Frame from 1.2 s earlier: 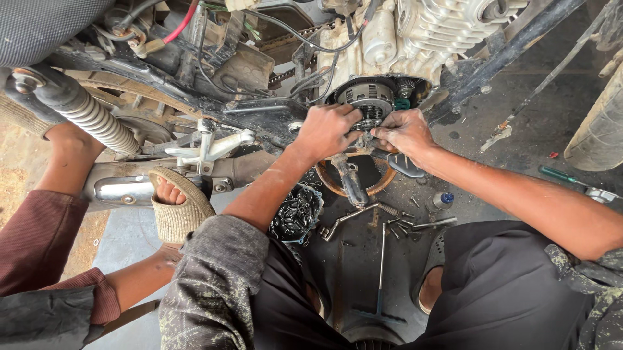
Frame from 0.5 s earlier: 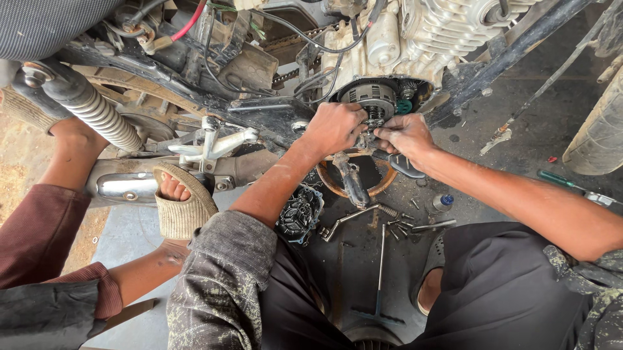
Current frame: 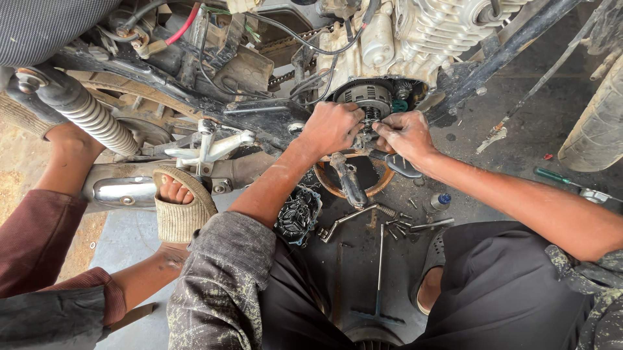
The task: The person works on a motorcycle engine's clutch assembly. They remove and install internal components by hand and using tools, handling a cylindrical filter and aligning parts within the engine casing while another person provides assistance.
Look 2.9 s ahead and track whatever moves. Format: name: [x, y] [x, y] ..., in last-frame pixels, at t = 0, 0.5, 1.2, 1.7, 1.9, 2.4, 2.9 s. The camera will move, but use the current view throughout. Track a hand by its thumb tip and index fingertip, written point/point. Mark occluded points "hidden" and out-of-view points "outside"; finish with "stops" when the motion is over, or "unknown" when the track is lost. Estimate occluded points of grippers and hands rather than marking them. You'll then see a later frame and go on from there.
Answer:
right hand: [374, 127]/[374, 134] [376, 125]/[377, 130] [383, 131]/[385, 127] [382, 130]/[384, 125] [384, 130]/[385, 126] [377, 131]/[384, 127] [380, 131]/[388, 121]

